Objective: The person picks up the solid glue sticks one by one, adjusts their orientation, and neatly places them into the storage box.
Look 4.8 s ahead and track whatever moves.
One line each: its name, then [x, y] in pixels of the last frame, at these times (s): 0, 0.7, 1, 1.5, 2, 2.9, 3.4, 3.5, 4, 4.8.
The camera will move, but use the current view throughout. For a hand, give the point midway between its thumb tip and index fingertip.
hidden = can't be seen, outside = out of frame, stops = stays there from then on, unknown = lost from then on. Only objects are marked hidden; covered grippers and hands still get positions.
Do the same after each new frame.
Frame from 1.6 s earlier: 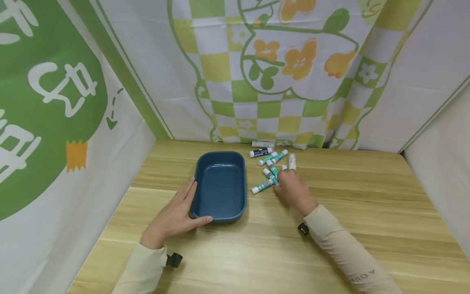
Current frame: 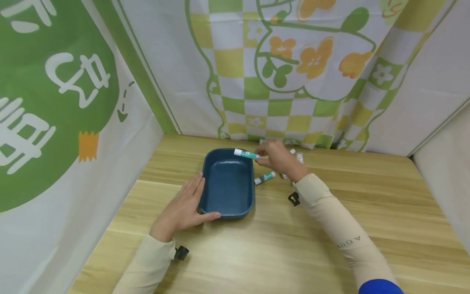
green and white glue stick: [247, 154] [231, 159] [228, 161] stops
right hand: [248, 159] [235, 163] [231, 163] [231, 162] [230, 160] [254, 160] [262, 173] [263, 173] [263, 174] [265, 170]

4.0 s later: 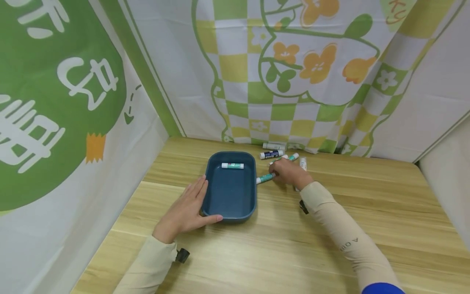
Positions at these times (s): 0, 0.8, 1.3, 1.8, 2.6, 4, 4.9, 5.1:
green and white glue stick: [267, 177] [268, 174] [270, 171] [267, 156] [245, 157] [232, 169] stops
right hand: [266, 177] [268, 173] [269, 169] [267, 158] [246, 158] [235, 170] [234, 168] [237, 163]

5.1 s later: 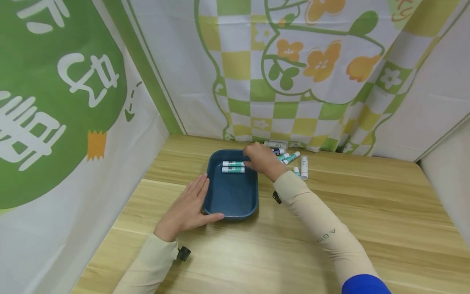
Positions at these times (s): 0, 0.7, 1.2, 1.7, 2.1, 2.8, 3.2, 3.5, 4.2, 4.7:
green and white glue stick: [286, 172] [286, 172] [286, 172] [286, 172] [285, 170] [282, 168] [284, 165] [284, 160] [271, 156] [255, 159]
right hand: [238, 161] [264, 160] [277, 170] [283, 177] [283, 177] [285, 175] [285, 168] [281, 158] [270, 156] [254, 159]

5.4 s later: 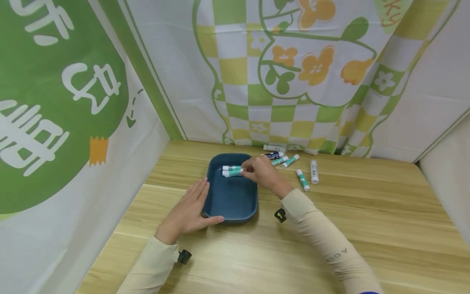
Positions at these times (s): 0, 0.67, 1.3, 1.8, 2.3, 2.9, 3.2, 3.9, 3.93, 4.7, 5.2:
right hand: [234, 170] [231, 173] [236, 175] [235, 174] [235, 173] [243, 169] [260, 168] [298, 172] [300, 173] [309, 181] [312, 182]

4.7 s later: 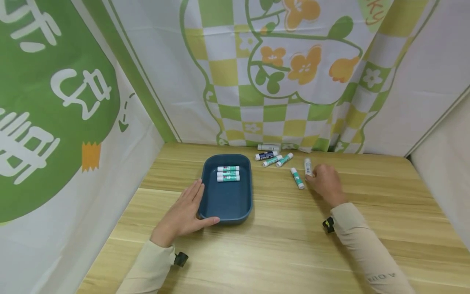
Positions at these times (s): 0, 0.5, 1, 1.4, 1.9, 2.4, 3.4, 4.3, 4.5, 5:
large white glue stick: [308, 169] [311, 169] [311, 167] [312, 163] [301, 156] [276, 153] [236, 165] [228, 181] stops
right hand: [303, 179] [306, 180] [308, 176] [308, 167] [300, 161] [276, 155] [239, 162] [226, 178] [226, 178] [230, 182]

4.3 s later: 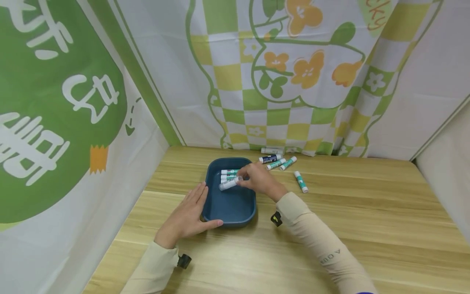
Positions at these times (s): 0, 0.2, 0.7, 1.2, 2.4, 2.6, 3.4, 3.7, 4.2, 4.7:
right hand: [230, 180] [230, 180] [234, 184] [236, 183] [234, 179] [238, 175] [275, 165] [286, 165] [296, 181] [298, 189]

